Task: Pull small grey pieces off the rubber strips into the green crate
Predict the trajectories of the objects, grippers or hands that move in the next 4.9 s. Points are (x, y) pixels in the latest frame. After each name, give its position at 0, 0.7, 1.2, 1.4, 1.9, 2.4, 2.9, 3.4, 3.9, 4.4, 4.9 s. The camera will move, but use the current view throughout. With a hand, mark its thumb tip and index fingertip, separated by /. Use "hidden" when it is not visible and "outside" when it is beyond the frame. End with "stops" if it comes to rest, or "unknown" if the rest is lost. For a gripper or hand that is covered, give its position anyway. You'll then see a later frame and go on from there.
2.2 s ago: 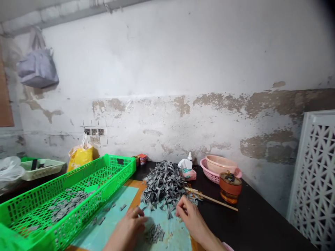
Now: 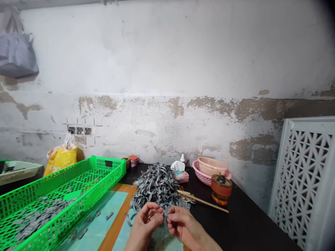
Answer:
small grey rubber strip: (165, 215) (166, 219) (164, 225) (164, 222) (167, 221) (164, 226) (166, 226) (167, 225) (166, 222) (165, 228) (168, 218)
left hand: (163, 215)/(159, 209) (167, 221)/(163, 216) (169, 226)/(167, 221) (168, 224)/(167, 218) (165, 217)/(165, 221) (166, 224)/(165, 227) (168, 225)/(166, 226) (170, 225)/(168, 226) (169, 221)/(167, 223) (167, 223)/(166, 225) (166, 216)/(165, 219)
right hand: (170, 219)/(169, 217) (169, 223)/(169, 220) (167, 228)/(167, 221) (166, 227)/(168, 219) (170, 221)/(164, 219) (167, 232)/(166, 231) (169, 231)/(168, 225) (168, 232)/(168, 225) (165, 226)/(164, 220) (164, 225)/(165, 227) (169, 211)/(171, 210)

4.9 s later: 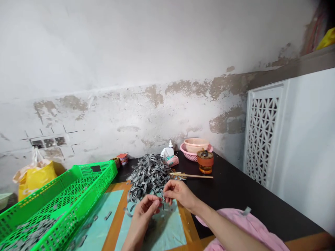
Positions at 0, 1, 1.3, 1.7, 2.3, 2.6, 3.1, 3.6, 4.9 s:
small grey rubber strip: (162, 200) (157, 200) (158, 198) (159, 196) (158, 196) (159, 198) (160, 203) (158, 206) (160, 211)
left hand: (160, 199)/(160, 201) (155, 197)/(154, 198) (156, 197)/(154, 197) (158, 200)/(155, 197) (158, 199)/(154, 200) (159, 200)/(157, 197) (160, 203)/(161, 202) (161, 205)/(161, 206) (162, 211)/(160, 214)
right hand: (162, 193)/(164, 192) (157, 205)/(157, 204) (158, 203)/(158, 204) (159, 197)/(158, 197) (158, 201)/(159, 192) (160, 202)/(160, 191) (160, 205)/(162, 192) (158, 205)/(162, 200) (160, 212)/(161, 205)

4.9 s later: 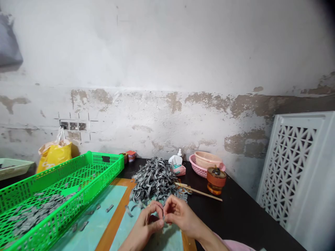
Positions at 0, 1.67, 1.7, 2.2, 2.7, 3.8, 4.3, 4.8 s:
left hand: (166, 220)/(164, 223) (165, 213)/(162, 221) (165, 212)/(161, 220) (89, 182)/(88, 185) unknown
right hand: (164, 221)/(166, 213) (162, 218)/(163, 220) (163, 218)/(163, 220) (164, 214)/(163, 216) (166, 212)/(163, 211) (165, 212)/(163, 211) (165, 211)/(163, 210) (166, 208)/(163, 206)

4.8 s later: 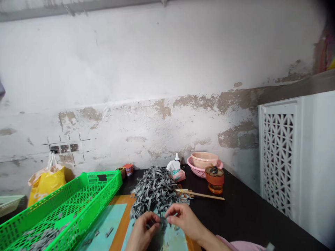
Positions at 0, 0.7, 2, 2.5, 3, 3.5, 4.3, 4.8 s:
left hand: (160, 228)/(161, 226) (164, 230)/(168, 235) (162, 224)/(163, 223) (162, 223)/(161, 220) (164, 229)/(159, 214) (166, 229)/(161, 216) (167, 227)/(166, 219) (162, 223)/(164, 225)
right hand: (168, 221)/(165, 219) (169, 218)/(167, 217) (164, 224)/(165, 223) (165, 221)/(166, 221) (166, 227)/(167, 226) (165, 227)/(168, 225) (164, 229)/(168, 219) (169, 223)/(166, 221)

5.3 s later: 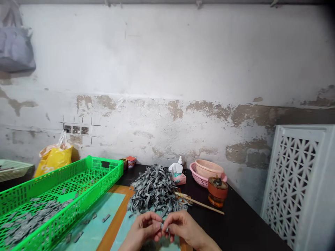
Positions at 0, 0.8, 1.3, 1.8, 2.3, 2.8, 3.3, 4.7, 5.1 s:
small grey rubber strip: (164, 229) (162, 226) (163, 228) (161, 227) (160, 228) (161, 222) stops
right hand: (165, 230)/(162, 233) (164, 227)/(164, 226) (163, 229)/(164, 230) (162, 227)/(158, 222) (165, 233)/(161, 233) (163, 225)/(163, 216) (161, 224)/(159, 224) (161, 223)/(161, 222) (161, 226)/(162, 222)

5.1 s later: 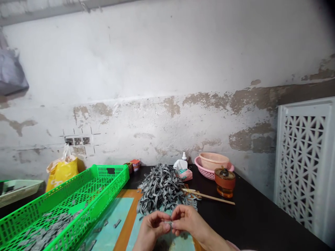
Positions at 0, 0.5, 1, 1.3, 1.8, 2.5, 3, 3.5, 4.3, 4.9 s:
small grey rubber strip: (170, 224) (172, 223) (171, 220) (171, 223) (171, 222) (170, 224) (171, 221) (170, 218) stops
right hand: (170, 226)/(172, 221) (171, 227)/(173, 217) (172, 226)/(173, 212) (173, 226)/(173, 211) (172, 225)/(172, 212) (173, 227)/(171, 212) (172, 223)/(172, 212) (171, 220)/(173, 212) stops

